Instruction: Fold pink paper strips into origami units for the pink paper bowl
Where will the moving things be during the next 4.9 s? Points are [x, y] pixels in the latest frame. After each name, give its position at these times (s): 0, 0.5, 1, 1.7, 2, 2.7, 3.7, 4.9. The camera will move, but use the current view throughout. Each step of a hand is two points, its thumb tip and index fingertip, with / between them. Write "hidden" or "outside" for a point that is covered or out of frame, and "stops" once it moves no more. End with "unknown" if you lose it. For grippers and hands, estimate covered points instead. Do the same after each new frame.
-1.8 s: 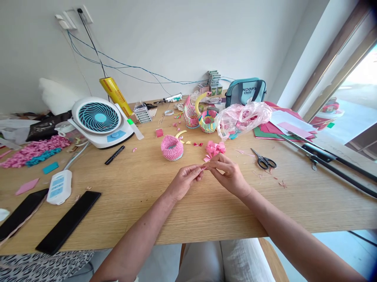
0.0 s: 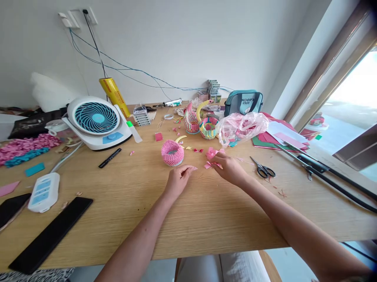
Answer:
folded pink paper piece: [192, 168] [185, 168] [179, 168] stops
small pink paper strip: [208, 165] [205, 164] [198, 171] [196, 173] [197, 173] [196, 171] [196, 169] [198, 167]
right hand: [212, 164]/[209, 165] [204, 161]/[206, 164] [200, 168]/[204, 172] [204, 176]/[196, 170] [201, 176]/[200, 169] [200, 173]/[202, 175] stops

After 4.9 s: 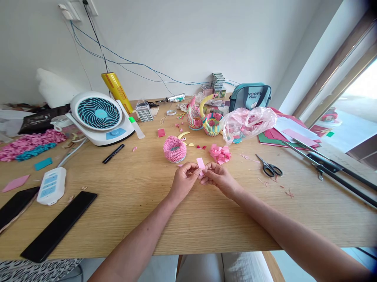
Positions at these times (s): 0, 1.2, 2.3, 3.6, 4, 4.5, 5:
small pink paper strip: [201, 164] [199, 169] [199, 169] [204, 173] [203, 175] [199, 176] [198, 177]
right hand: [203, 170]/[204, 173] [209, 172]/[204, 173] [205, 169]/[206, 166] [202, 172]/[202, 172] [204, 169]/[206, 171] [207, 175]/[201, 176] [207, 178]/[201, 179]

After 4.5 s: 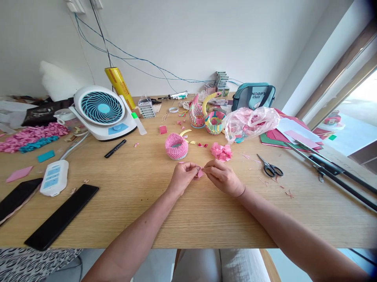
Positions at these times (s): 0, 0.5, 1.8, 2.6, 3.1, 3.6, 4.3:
small pink paper strip: [200, 173] [199, 174] [199, 171] [201, 174] [201, 173] [204, 167] [203, 166]
right hand: [208, 172]/[203, 173] [208, 175]/[202, 176] [205, 171]/[203, 171] [202, 171]/[204, 174] [205, 170]/[211, 177] [205, 168]/[207, 170] [205, 167]/[206, 169]

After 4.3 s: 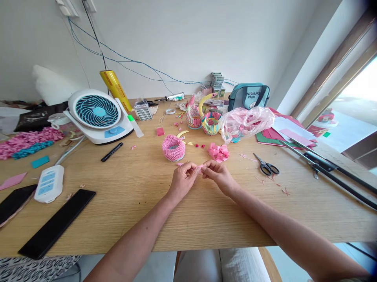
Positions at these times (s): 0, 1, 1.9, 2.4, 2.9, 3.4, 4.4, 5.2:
small pink paper strip: [200, 167] [200, 169] [201, 171] [199, 171] [200, 171] [199, 175] stops

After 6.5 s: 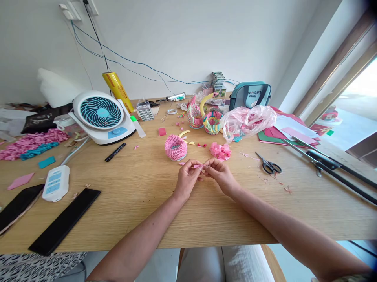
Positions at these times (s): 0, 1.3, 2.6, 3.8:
left hand: [203, 167]/[202, 167] [203, 165]/[202, 168] [202, 165]/[201, 165] [199, 170]/[201, 175]

